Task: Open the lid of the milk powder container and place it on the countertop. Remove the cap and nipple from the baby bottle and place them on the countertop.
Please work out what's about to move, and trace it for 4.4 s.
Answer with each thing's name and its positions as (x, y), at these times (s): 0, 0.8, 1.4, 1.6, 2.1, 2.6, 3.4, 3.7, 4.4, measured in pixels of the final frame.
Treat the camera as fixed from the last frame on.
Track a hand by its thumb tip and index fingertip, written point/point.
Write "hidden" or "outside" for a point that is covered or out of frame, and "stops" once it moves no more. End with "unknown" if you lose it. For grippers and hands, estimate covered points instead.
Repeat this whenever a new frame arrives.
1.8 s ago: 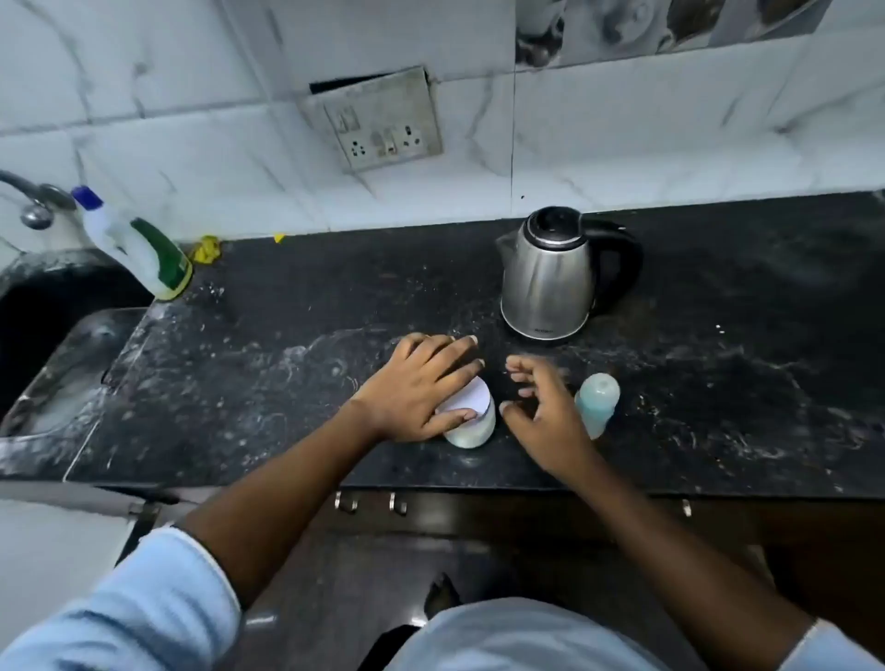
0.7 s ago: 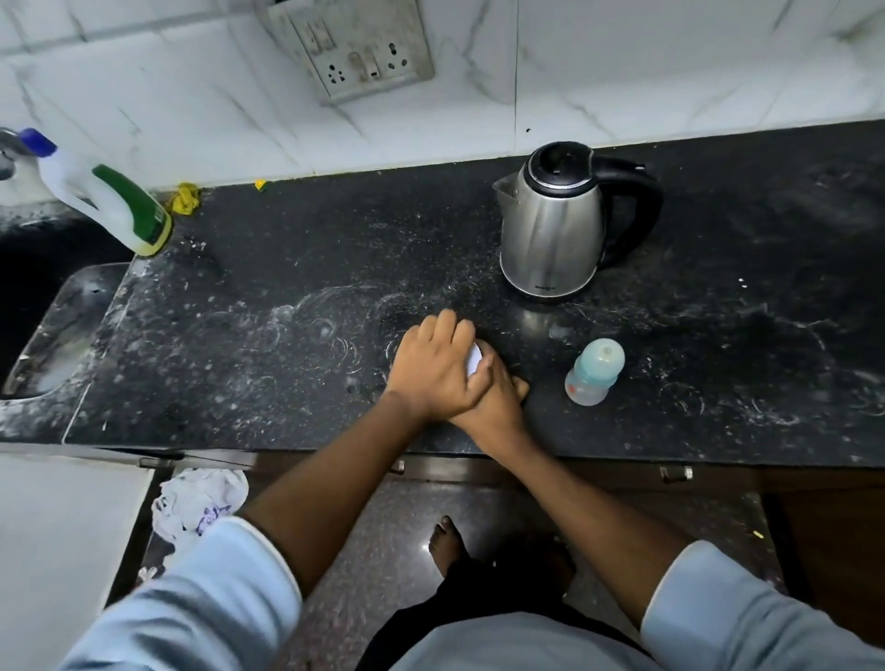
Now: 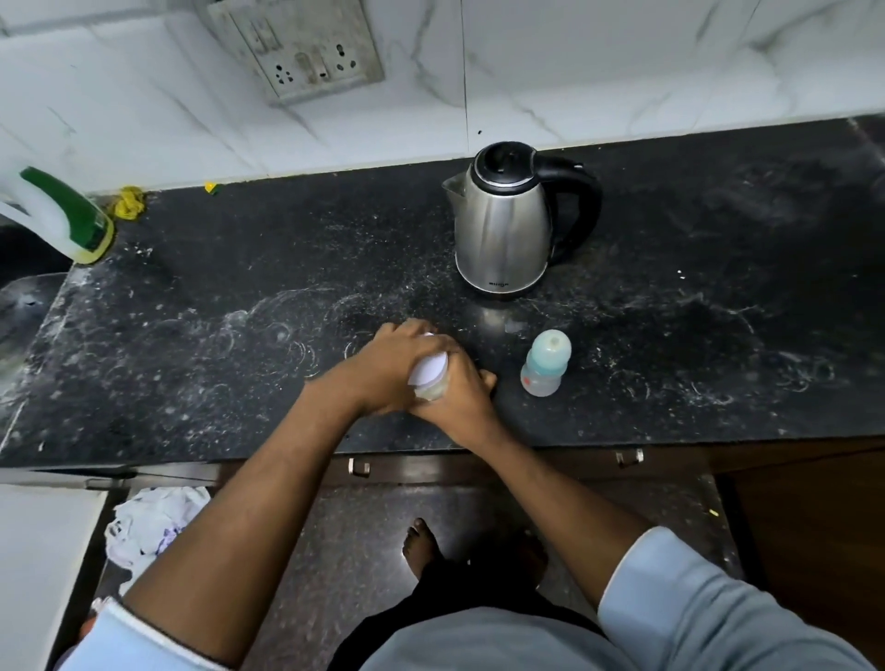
lavender round lid: (426, 365) (426, 348) (379, 322) (338, 349) (353, 379) stops
clear bottle cap: (550, 349) (550, 349) (550, 349) (550, 349) (550, 349) (550, 349) (546, 348) (545, 354) (636, 314)
left hand: (420, 400)/(457, 346) (464, 379)/(425, 320) (396, 354)/(376, 303) (359, 385)/(321, 298) (367, 404)/(323, 323) (390, 367)/(317, 285) (571, 383)/(551, 351) (560, 386)/(547, 362) (565, 388)/(538, 348)
right hand: (393, 399)/(433, 339) (398, 398)/(438, 335) (398, 401)/(440, 335) (398, 401)/(439, 336) (397, 402)/(438, 337) (404, 400)/(458, 322) (526, 366)/(548, 327) (534, 370)/(538, 331) (626, 332)/(632, 305)

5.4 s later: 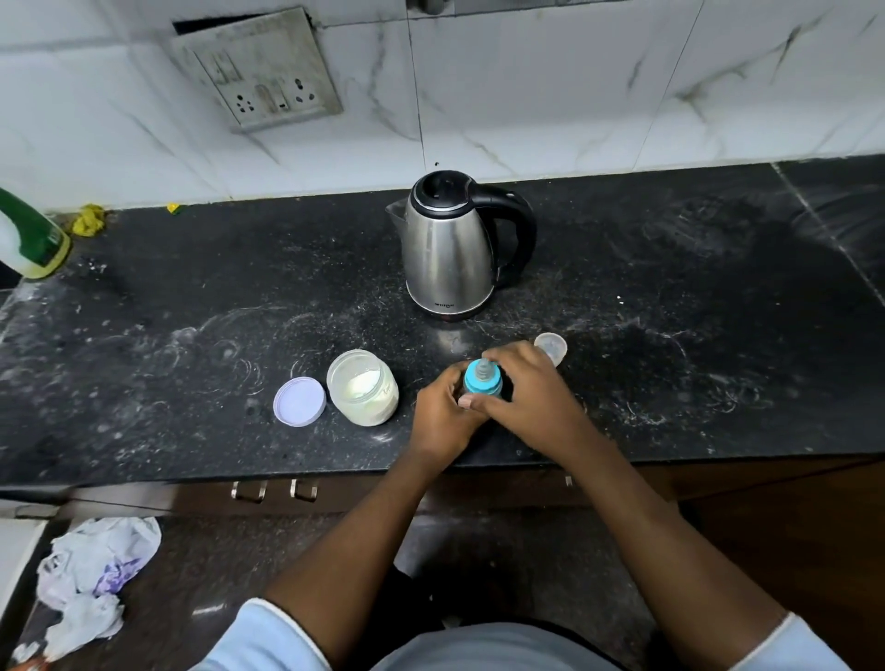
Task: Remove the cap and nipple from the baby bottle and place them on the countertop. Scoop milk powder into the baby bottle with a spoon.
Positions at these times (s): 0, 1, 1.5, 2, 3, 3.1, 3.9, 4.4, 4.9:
nipple with turquoise ring: (483, 375) (483, 375) (485, 377) (486, 378) (487, 375) (486, 376) (576, 337) (548, 346) (549, 346)
right hand: (465, 400)/(484, 358) (474, 397)/(466, 350) (488, 403)/(471, 351) (482, 402)/(481, 332) (483, 403)/(486, 344) (476, 406)/(478, 347) (563, 351)/(565, 316) (536, 364)/(539, 328) (554, 333)/(560, 312)

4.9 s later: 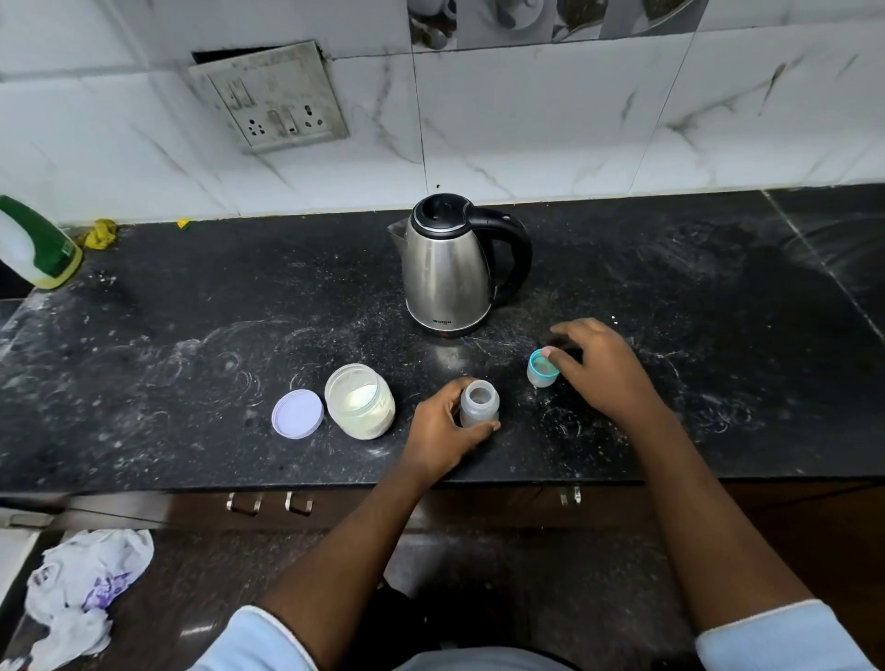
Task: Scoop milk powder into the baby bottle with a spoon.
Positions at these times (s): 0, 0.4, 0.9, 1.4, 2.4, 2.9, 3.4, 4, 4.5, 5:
clear baby bottle: (480, 407) (479, 408) (428, 398) (428, 398) (428, 398) (428, 398) (428, 398) (428, 398) (428, 398) (464, 400)
small mint-green scoop: (364, 400) (364, 400) (360, 398) (359, 399) (358, 401) hidden hidden (363, 386) (434, 356) (511, 386)
left hand: (495, 429)/(484, 390) (500, 440)/(472, 376) (377, 417)/(323, 372) (384, 424)/(347, 375) (379, 417)/(331, 371) (381, 419)/(334, 371) (383, 419)/(336, 370) (377, 421)/(336, 378) (381, 414)/(314, 362) (495, 430)/(472, 369)
right hand: (547, 351)/(553, 331) (528, 351)/(527, 338) (382, 365)/(362, 365) (366, 373)/(362, 370) (385, 419)/(376, 417) (361, 405)/(364, 397) (351, 402)/(353, 411) (373, 374)/(374, 390) (452, 350)/(443, 357) (535, 392)/(526, 394)

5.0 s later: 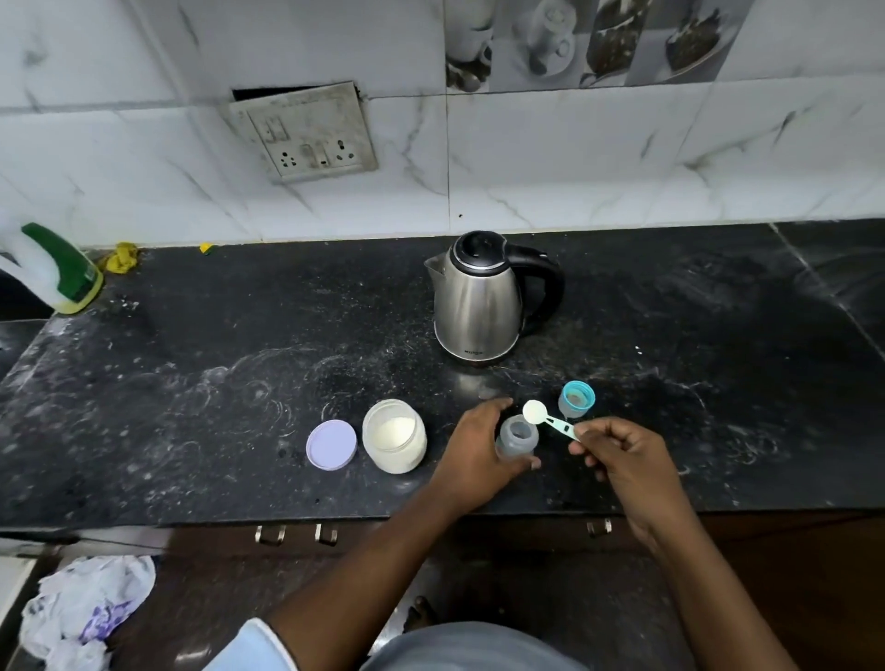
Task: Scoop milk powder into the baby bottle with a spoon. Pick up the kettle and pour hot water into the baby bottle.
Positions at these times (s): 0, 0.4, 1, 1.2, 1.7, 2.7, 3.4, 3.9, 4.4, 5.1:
clear baby bottle: (517, 439) (511, 430) (515, 414) (515, 411) (515, 409) (514, 413) (512, 433) (509, 430) (506, 429) (518, 420)
small mint-green scoop: (549, 419) (541, 414) (539, 401) (538, 398) (536, 402) (536, 402) (519, 403) (397, 420) (400, 439) (400, 439)
left hand: (539, 465)/(511, 403) (527, 451)/(516, 412) (530, 435)/(514, 392) (530, 432)/(513, 390) (530, 431)/(511, 388) (531, 437)/(511, 394) (537, 456)/(516, 421) (499, 436)/(498, 408) (528, 456)/(513, 418) (528, 454)/(515, 412)
right hand: (581, 429)/(573, 431) (573, 425)/(564, 427) (569, 417)/(567, 406) (570, 416)/(566, 404) (567, 415)/(564, 403) (568, 414)/(565, 404) (551, 403)/(547, 402) (390, 400)/(395, 402) (557, 254)/(562, 253) (549, 254)/(543, 270)

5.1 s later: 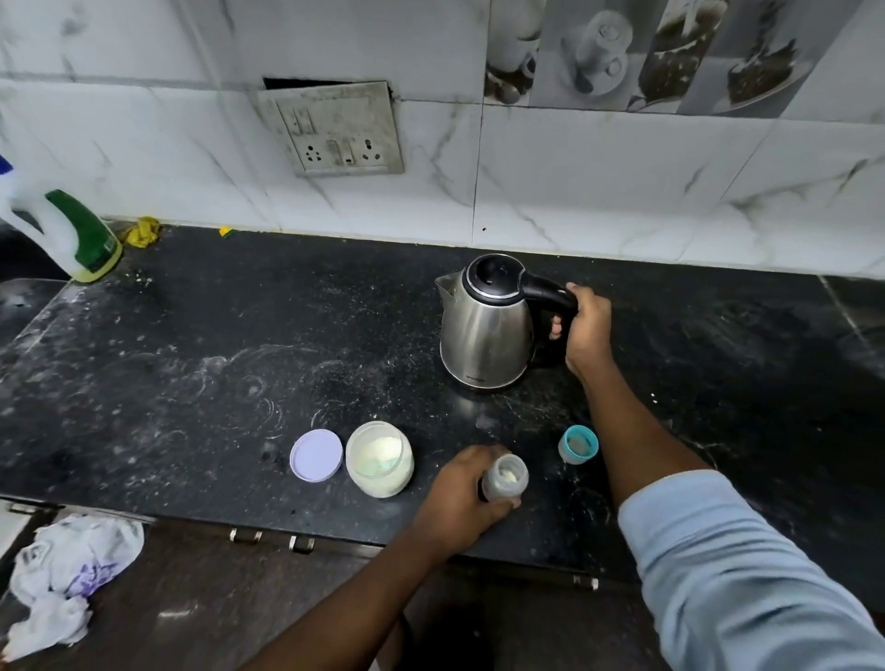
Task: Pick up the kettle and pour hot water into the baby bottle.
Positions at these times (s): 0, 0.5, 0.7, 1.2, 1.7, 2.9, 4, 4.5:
clear baby bottle: (505, 479) (506, 479) (508, 474) (506, 459) (506, 463) (508, 473) (501, 481) (495, 488)
steel kettle with black handle: (491, 324) (541, 299) (595, 332) (651, 430) (660, 452) (674, 478) (672, 481) (670, 490)
left hand: (517, 501)/(509, 452) (519, 501)/(517, 456) (525, 496)/(516, 447) (525, 487)/(515, 432) (520, 490)/(524, 435) (522, 504)/(518, 450) (513, 510)/(521, 460) (509, 517)/(516, 462)
right hand: (569, 289)/(560, 305) (653, 262)/(638, 280) (726, 258)/(719, 298) (739, 309)/(769, 369) (700, 327)/(771, 364) (685, 335)/(762, 375) (673, 340)/(748, 384) (668, 347)/(746, 394)

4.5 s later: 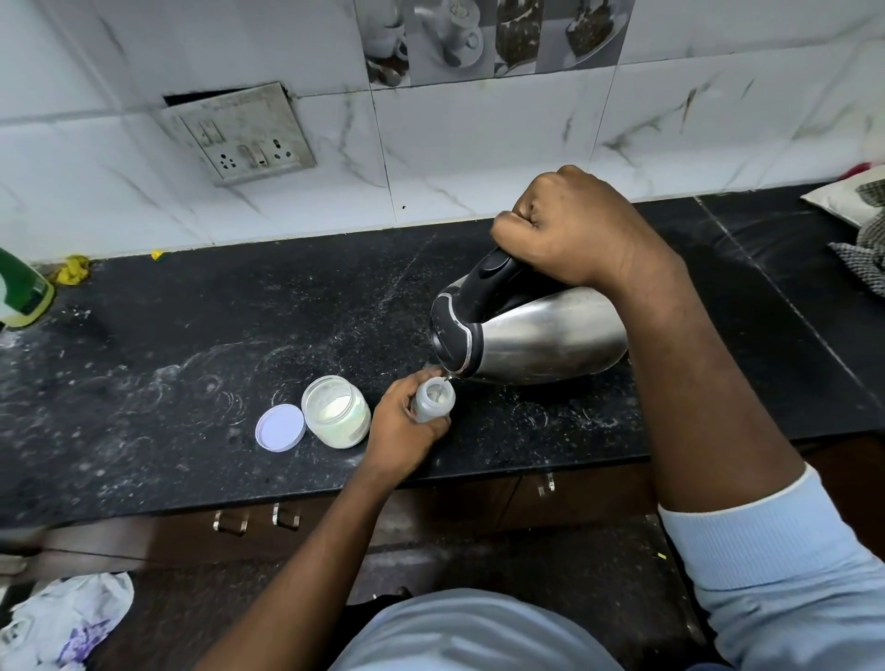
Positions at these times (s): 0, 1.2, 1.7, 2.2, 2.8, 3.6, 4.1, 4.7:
clear baby bottle: (433, 400) (441, 393) (448, 389) (451, 390) (450, 391) (448, 387) stops
steel kettle with black handle: (530, 325) (533, 323) (538, 322) (545, 325) (547, 328) (529, 327) (527, 321) (534, 320)
left hand: (451, 423)/(445, 372) (459, 415)/(445, 367) (466, 411)/(451, 364) (472, 412)/(457, 363) (471, 413)/(464, 361) (465, 410)/(455, 362) stops
right hand: (506, 219)/(557, 234) (507, 214)/(558, 231) (512, 216)/(565, 229) (517, 213)/(569, 231) (512, 217)/(563, 225) (495, 209)/(539, 222) (487, 207)/(530, 223) (509, 208)/(554, 216)

